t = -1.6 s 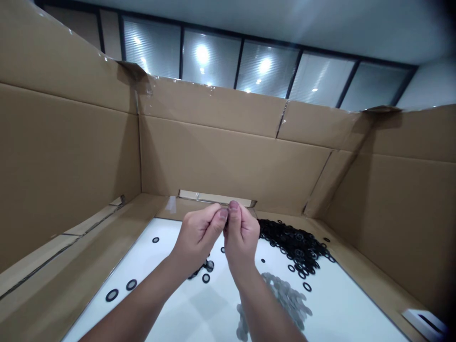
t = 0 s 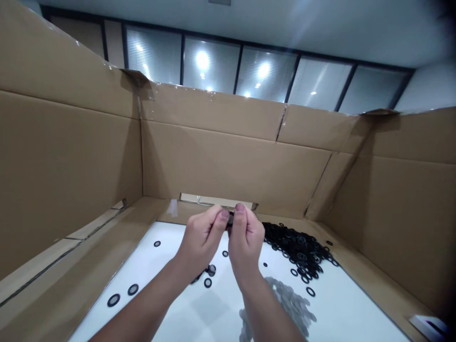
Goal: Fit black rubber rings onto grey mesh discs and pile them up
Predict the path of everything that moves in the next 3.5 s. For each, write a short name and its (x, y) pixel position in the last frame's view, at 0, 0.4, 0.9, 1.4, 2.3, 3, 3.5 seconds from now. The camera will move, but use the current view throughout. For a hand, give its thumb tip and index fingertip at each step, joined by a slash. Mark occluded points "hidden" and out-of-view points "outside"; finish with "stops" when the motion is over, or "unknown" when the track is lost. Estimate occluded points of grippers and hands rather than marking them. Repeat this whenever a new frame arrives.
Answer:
black rubber ring with grey mesh disc: (230, 219) (218, 213) (218, 215) (218, 215) (212, 203) (222, 210) (225, 213)
left hand: (227, 214)/(220, 232) (221, 213)/(217, 218) (220, 214)/(217, 221) (221, 212)/(222, 217) (208, 197)/(209, 208) (221, 209)/(222, 224) (223, 211)/(225, 226)
right hand: (240, 207)/(239, 230) (225, 214)/(218, 206) (220, 222)/(217, 212) (219, 220)/(215, 207) (222, 221)/(231, 184) (224, 229)/(236, 180) (227, 229)/(242, 178)

